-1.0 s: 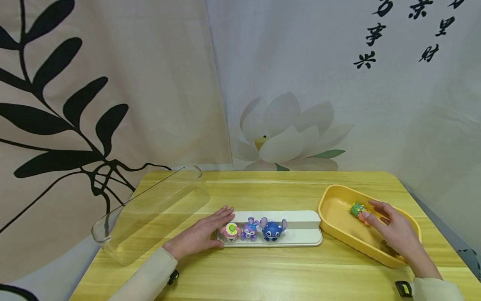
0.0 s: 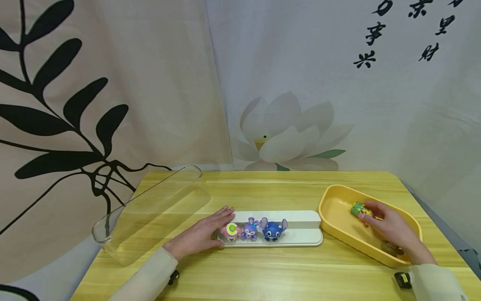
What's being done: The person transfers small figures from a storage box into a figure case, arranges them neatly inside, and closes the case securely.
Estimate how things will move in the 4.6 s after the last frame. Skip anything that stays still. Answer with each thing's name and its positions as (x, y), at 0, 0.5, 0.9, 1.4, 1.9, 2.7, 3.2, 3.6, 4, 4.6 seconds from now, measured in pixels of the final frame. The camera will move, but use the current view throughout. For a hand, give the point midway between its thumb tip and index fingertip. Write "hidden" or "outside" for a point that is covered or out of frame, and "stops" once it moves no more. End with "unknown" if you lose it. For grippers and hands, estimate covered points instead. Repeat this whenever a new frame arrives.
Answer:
pink, yellow and green figure: (362, 211) (358, 216) (352, 220) (352, 220) (352, 220) (359, 211) (348, 212) (336, 213) (323, 218) (308, 223)
right hand: (357, 210) (352, 215) (346, 218) (350, 216) (350, 220) (356, 211) (346, 210) (334, 211) (321, 215) (304, 222)

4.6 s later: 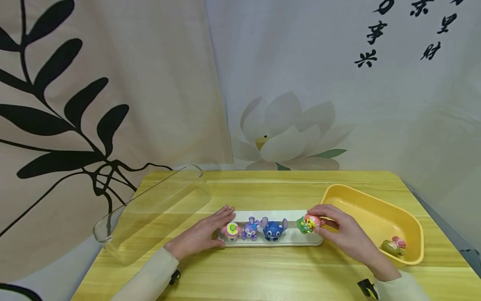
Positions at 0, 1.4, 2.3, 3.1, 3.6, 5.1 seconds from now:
pink, yellow and green figure: (309, 223) (298, 231) stops
right hand: (305, 222) (292, 228) (289, 230) (289, 229) (290, 229) (340, 218)

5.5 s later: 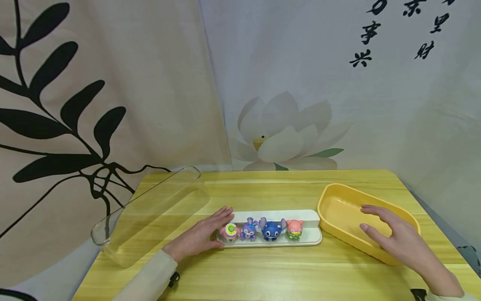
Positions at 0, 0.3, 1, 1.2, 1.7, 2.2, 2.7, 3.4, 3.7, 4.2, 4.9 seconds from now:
olive green and pink figure: (390, 245) (390, 245) (390, 244) (390, 243) (384, 244) (384, 239) (378, 236) (371, 238) (370, 238) (371, 238) (377, 226)
right hand: (355, 218) (364, 217) (369, 224) (369, 225) (367, 225) (362, 229) (358, 231) (357, 236) (357, 238) (360, 233) (365, 219)

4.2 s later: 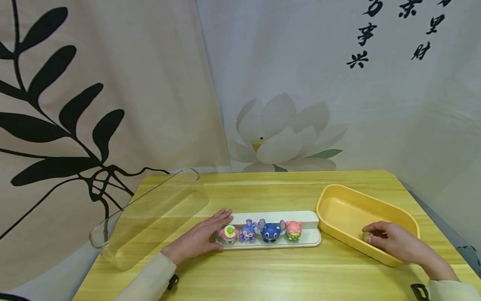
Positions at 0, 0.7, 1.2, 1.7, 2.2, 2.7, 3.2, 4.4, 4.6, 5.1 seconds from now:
olive green and pink figure: (371, 238) (376, 226) (373, 220) (369, 218) (354, 221) (334, 225) (323, 228) (312, 231) stops
right hand: (359, 234) (363, 220) (363, 214) (360, 209) (345, 213) (326, 218) (314, 223) (305, 227) (306, 227) (302, 228)

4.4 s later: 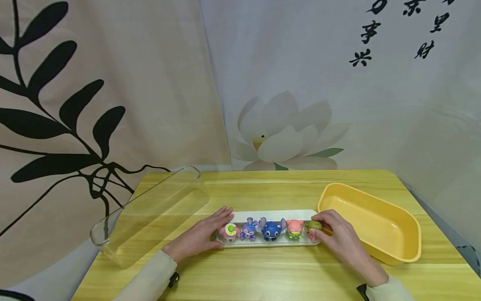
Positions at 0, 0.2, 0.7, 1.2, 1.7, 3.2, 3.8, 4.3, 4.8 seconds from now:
right hand: (306, 226) (307, 225) (303, 227) (303, 231) (304, 229) (321, 205) stops

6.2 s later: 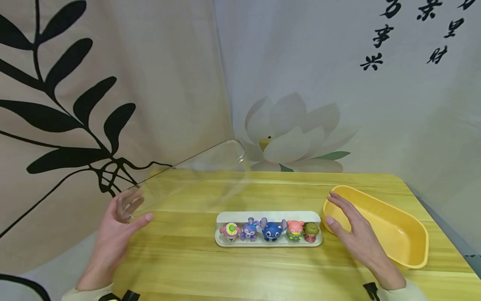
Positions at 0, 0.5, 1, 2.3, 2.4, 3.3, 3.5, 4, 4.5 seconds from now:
clear plastic case cover: (186, 187) (213, 183) (240, 190) (265, 207) (267, 208) (271, 210) (271, 212) (270, 216) (270, 217)
left hand: (141, 200) (163, 194) (187, 195) (212, 200) (215, 201) (224, 202) (224, 203) stops
right hand: (322, 207) (317, 200) (316, 195) (318, 200) (318, 200) (318, 203) (316, 205) (314, 209) (314, 211)

